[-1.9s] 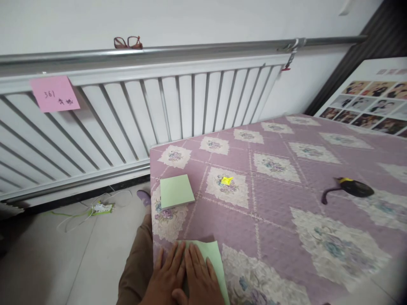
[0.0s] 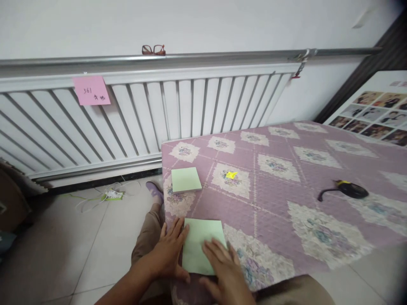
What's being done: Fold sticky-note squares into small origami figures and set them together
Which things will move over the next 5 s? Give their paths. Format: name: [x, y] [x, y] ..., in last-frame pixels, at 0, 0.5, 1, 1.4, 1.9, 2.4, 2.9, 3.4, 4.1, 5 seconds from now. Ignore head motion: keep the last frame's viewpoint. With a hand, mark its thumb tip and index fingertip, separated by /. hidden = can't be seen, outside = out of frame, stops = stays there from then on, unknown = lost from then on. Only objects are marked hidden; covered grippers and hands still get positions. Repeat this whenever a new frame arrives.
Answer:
light green paper sheet: [201, 244] [202, 242] [201, 241] [200, 238] [199, 237] [199, 237] [199, 237] [203, 237] [201, 236] [197, 236]
left hand: [189, 281]/[188, 226] [186, 263]/[196, 248] [186, 258]/[190, 252] [185, 243]/[183, 248] [184, 244]/[180, 249] [185, 240]/[181, 245] [184, 241]/[180, 245] [188, 243]/[199, 238] [184, 257]/[195, 251] [182, 255]/[185, 245]
right hand: [208, 275]/[203, 245] [208, 276]/[203, 247] [219, 253]/[215, 252] [215, 237]/[215, 240] [213, 237]/[217, 231] [214, 235]/[217, 231] [214, 235]/[218, 230] [215, 236]/[218, 230] [200, 281]/[197, 245] [195, 251]/[191, 246]

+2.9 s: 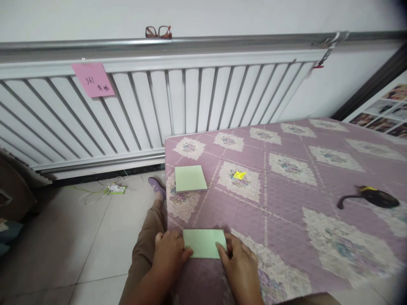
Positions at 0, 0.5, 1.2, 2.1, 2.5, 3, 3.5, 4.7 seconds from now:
left hand: [187, 246]/[183, 250] [192, 249]/[204, 244] [187, 264]/[199, 259] [185, 262]/[189, 251] [185, 250]/[187, 251] [183, 255]/[186, 257] [183, 251]/[183, 253] [197, 254]/[195, 260]
right hand: [220, 242]/[224, 236] [221, 243]/[225, 236] [204, 290]/[201, 251] [200, 259]/[196, 253] [199, 258]/[197, 256] [206, 263]/[204, 265] [206, 256]/[206, 261] [219, 256]/[221, 243]

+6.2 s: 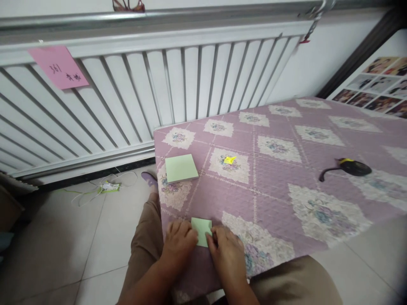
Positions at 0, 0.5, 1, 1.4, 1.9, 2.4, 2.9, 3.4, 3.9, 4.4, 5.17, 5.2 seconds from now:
light green paper sheet: [202, 231] [202, 230] [202, 232] [201, 232] [204, 236] [198, 247] [196, 242] stops
left hand: [196, 235]/[194, 236] [196, 256]/[201, 245] [184, 252]/[192, 245] [184, 251]/[192, 245] [185, 253]/[192, 242] [181, 260]/[189, 259] [176, 258]/[182, 259] [180, 249]/[176, 255] [181, 248]/[176, 254] [181, 246]/[174, 252] stops
right hand: [210, 233]/[211, 233] [202, 258]/[200, 244] [219, 260]/[215, 248] [208, 235]/[213, 231] [217, 254]/[208, 254] [210, 262]/[203, 260] [207, 257]/[203, 259] [202, 251]/[204, 256] [201, 253]/[202, 257] [200, 250]/[202, 254] stops

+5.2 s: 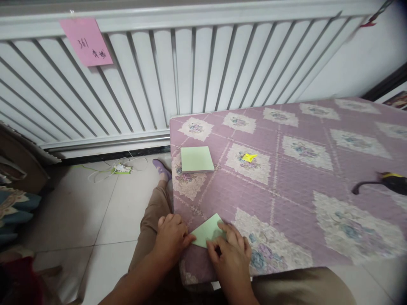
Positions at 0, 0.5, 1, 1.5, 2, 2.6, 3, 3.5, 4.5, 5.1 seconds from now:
light green paper sheet: [207, 231] [207, 232] [207, 232] [210, 233] [213, 233] [212, 234] [212, 235] [210, 232] [218, 235] [224, 235]
left hand: [193, 235]/[185, 237] [193, 234]/[186, 235] [192, 234]/[185, 233] [198, 250]/[206, 249] [191, 250]/[201, 248] [176, 246]/[187, 243] [178, 245]/[185, 244] [179, 243]/[187, 243] [199, 235]/[206, 227] [212, 251]/[218, 240]
right hand: [213, 241]/[213, 246] [212, 240]/[213, 247] [212, 240]/[214, 248] [219, 241]/[215, 236] [207, 262]/[201, 248] [216, 265]/[212, 252] [223, 266]/[217, 256] [206, 249]/[201, 242] [228, 233]/[233, 231] [236, 237]/[246, 222]

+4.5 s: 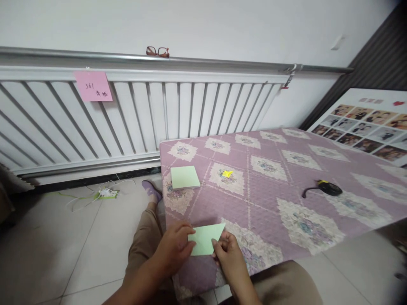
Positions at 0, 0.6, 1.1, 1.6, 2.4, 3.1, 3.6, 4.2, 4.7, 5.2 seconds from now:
left hand: [190, 240]/[195, 232] [202, 260]/[206, 248] [200, 262]/[206, 246] [191, 248]/[202, 245] [200, 233]/[197, 236] [202, 232]/[196, 234] [202, 232]/[196, 233] [202, 232]/[196, 233] [202, 232]/[195, 232] [197, 231]/[194, 230]
right hand: [213, 237]/[218, 235] [221, 242]/[227, 227] [217, 259]/[211, 246] [214, 258]/[212, 250] [216, 247]/[214, 253] [215, 245]/[216, 254] [214, 245]/[217, 254] [213, 246]/[212, 248] [212, 251]/[207, 244] [214, 255]/[208, 247]

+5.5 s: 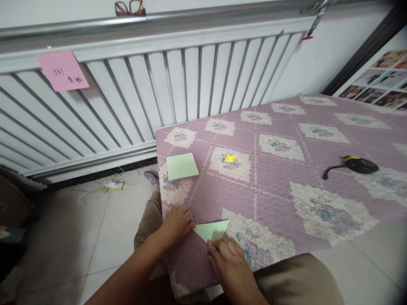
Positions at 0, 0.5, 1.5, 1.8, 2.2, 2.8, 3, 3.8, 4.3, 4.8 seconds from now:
light green paper sheet: [211, 230] [210, 230] [212, 230] [212, 231] [213, 232] [213, 232] [214, 232] [215, 237] [219, 241] [211, 217]
left hand: [193, 223]/[191, 224] [193, 222]/[190, 222] [195, 242]/[200, 231] [192, 243]/[199, 231] [192, 245]/[199, 231] [186, 242]/[195, 229] [196, 238]/[202, 228] [212, 241]/[207, 226] [211, 242]/[215, 235] [209, 223]/[207, 215]
right hand: [213, 251]/[206, 242] [206, 256]/[200, 237] [200, 259]/[204, 238] [212, 264]/[211, 247] [220, 263]/[213, 250] [223, 262]/[214, 251] [223, 261]/[214, 251] [227, 235]/[222, 227] [230, 243]/[225, 245] [219, 220]/[220, 231]

